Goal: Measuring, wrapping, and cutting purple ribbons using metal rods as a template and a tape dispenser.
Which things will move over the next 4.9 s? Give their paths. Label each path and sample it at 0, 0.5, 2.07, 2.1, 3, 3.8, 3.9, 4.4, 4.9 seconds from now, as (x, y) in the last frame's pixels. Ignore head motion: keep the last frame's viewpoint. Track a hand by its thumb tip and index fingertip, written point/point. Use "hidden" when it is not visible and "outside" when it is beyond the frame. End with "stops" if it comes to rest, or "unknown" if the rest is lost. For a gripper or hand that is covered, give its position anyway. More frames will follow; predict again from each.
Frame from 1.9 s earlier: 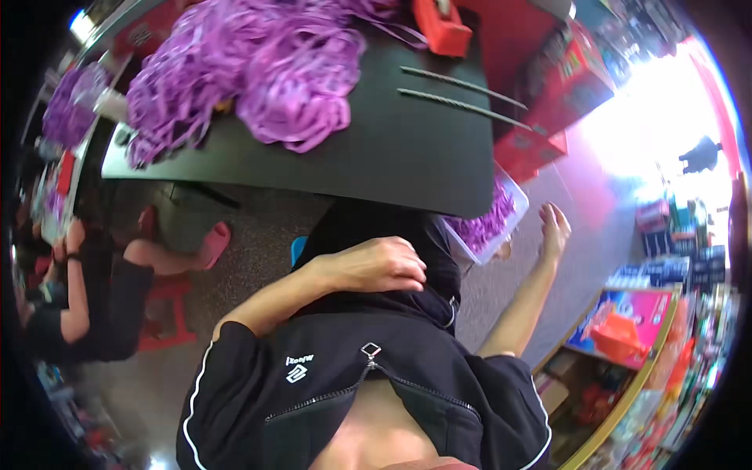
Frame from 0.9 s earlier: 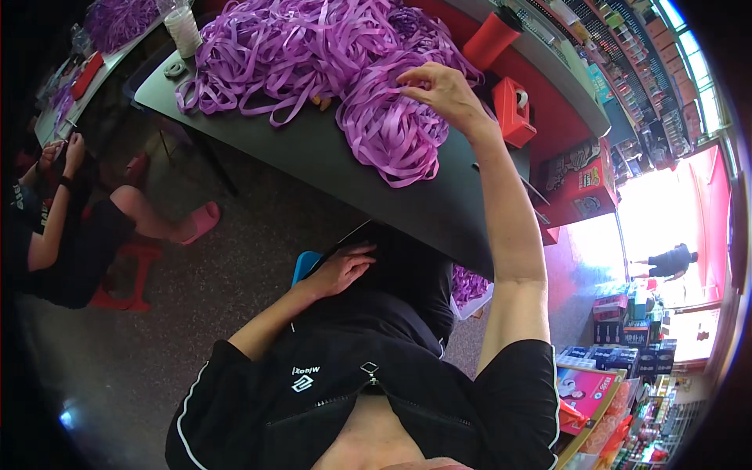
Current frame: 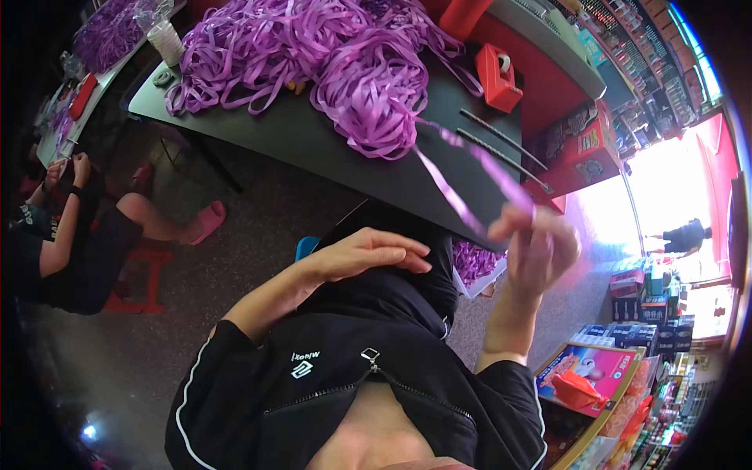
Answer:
purple ribbon loop: (499, 179) (448, 247) (535, 247) (539, 247) (502, 216) (563, 244) (561, 232) (524, 165) (516, 169)
left hand: (402, 249)/(424, 251) (412, 216)/(446, 233) (474, 143)/(484, 113) (483, 194)/(495, 168) (486, 215)/(487, 207) (566, 232)/(561, 231) (567, 224)/(561, 222) (535, 143)/(534, 138) (525, 154)/(522, 151)
right hand: (538, 234)/(524, 222) (506, 323)/(493, 320) (596, 277)/(587, 268) (599, 273)/(589, 264) (492, 234)/(503, 225) (562, 254)/(559, 250) (559, 243)/(555, 240) (526, 170)/(517, 166) (525, 169)/(512, 164)

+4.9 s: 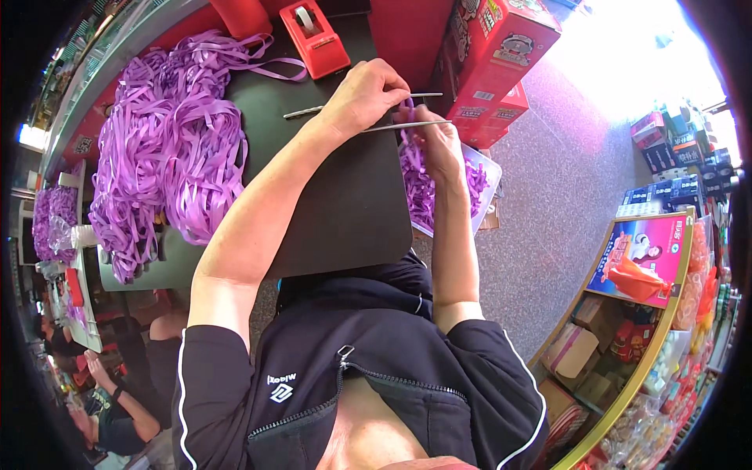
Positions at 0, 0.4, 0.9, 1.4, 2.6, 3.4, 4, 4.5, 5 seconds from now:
purple ribbon loop: (410, 115) (412, 113) (410, 129) (407, 136) (408, 143) (409, 155) (426, 176) (411, 195) (407, 188)
right hand: (424, 106)/(408, 108) (408, 109)/(405, 102) (411, 160)/(410, 153) (411, 172)/(412, 165) (418, 190)/(419, 186) (415, 208)/(413, 202) (433, 243)/(438, 236) (413, 272)/(414, 269) (405, 260)/(407, 255)

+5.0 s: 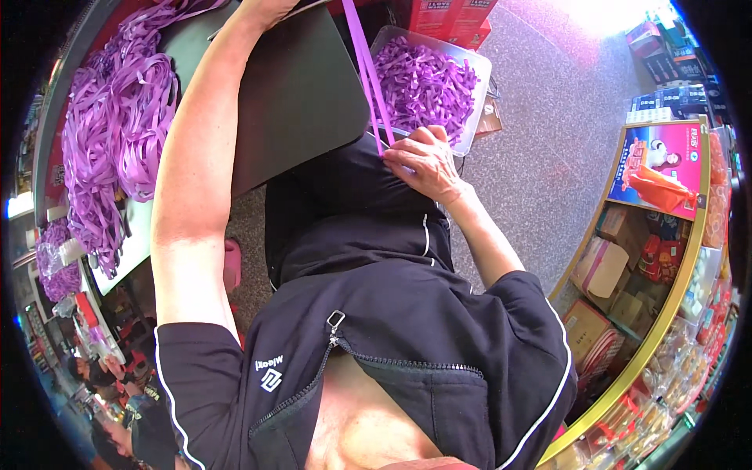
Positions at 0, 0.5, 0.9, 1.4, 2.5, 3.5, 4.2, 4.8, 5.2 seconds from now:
purple ribbon loop: (368, 75) (369, 85) (378, 81) (387, 67) outside outside outside outside outside
right hand: (390, 165)/(390, 159) (394, 178)/(392, 170) (406, 183)/(406, 174) (426, 193)/(421, 187) unknown

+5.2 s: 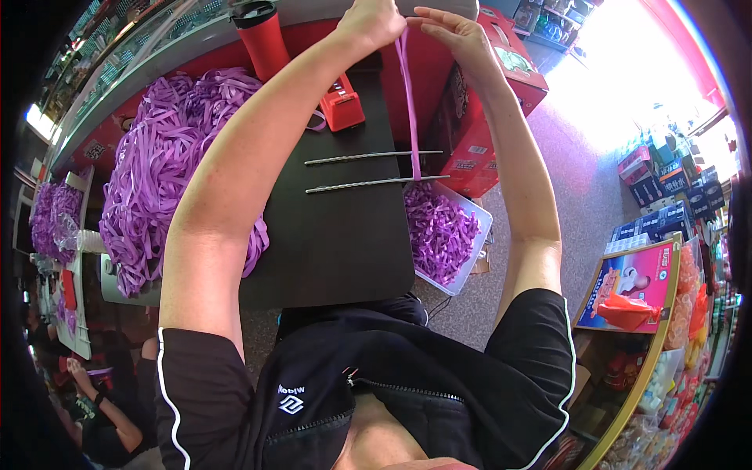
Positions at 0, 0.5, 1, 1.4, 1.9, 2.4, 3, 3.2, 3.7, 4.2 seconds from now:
purple ribbon loop: (411, 103) (421, 100) (418, 100) (421, 97) (419, 109) (410, 118) (416, 149) (420, 172) (422, 211) (426, 200)
left hand: (401, 29)/(390, 31) (406, 15)/(417, 24) (392, 11)/(410, 21) (394, 10)/(412, 23) (407, 70)/(406, 68) (402, 160)/(418, 149) (404, 160)/(420, 146) (409, 161)/(421, 148) (408, 159)/(417, 149) (408, 155)/(418, 146)
right hand: (428, 24)/(420, 13) (449, 19)/(441, 17) (421, 26)/(422, 37) (430, 21)/(422, 28) (429, 8)/(413, 20) (407, 47)/(397, 58) (412, 105)/(402, 113) (413, 157)/(409, 164) (434, 275)/(429, 263) (443, 259)/(436, 245)

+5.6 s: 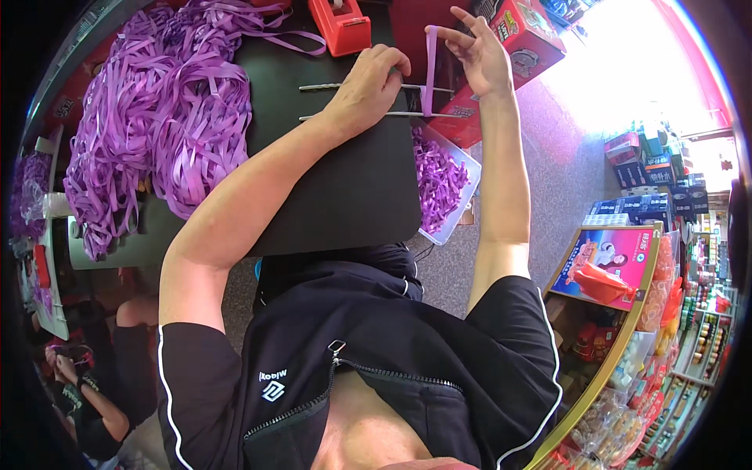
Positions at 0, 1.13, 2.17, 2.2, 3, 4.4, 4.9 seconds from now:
purple ribbon loop: (430, 73) (423, 108) (425, 105) (424, 104) (422, 105) hidden (423, 105)
small piece of clear tape: hidden hidden hidden hidden hidden (366, 21) (415, 47)
left hand: (396, 75)/(404, 68) (404, 88)/(422, 78) (394, 59)/(410, 80) (395, 60)/(412, 81) (399, 67)/(422, 84) (405, 69)/(439, 69) (409, 74)/(427, 79)
right hand: (479, 20)/(451, 11) (449, 138)/(435, 129) (456, 85)/(451, 79) (453, 66)/(448, 60) outside/(369, 4) (373, 20)/(370, 32) (429, 42)/(420, 53)

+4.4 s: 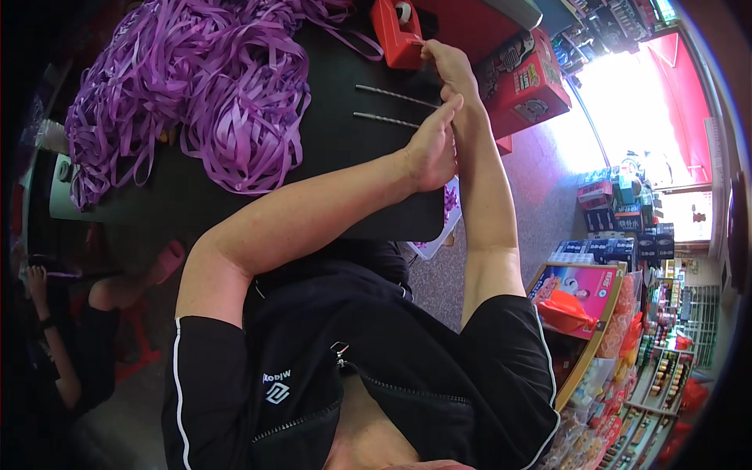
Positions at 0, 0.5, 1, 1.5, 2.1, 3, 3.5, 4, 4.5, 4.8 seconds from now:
small piece of clear tape: (417, 42) (461, 78) (460, 117) (460, 119) hidden hidden hidden hidden hidden hidden
left hand: (459, 96)/(478, 101) (458, 100)/(461, 107) (464, 114)/(461, 117) (458, 118)/(458, 121) (453, 113)/(447, 103) (457, 112)/(448, 102) unknown
right hand: (425, 44)/(417, 53) (474, 77)/(463, 84) (470, 114)/(463, 119) (478, 121)/(465, 116) (454, 121)/(453, 127) (480, 113)/(476, 114) (438, 126)/(426, 112) (441, 118)/(427, 113) (454, 121)/(448, 125) (462, 125)/(458, 132)

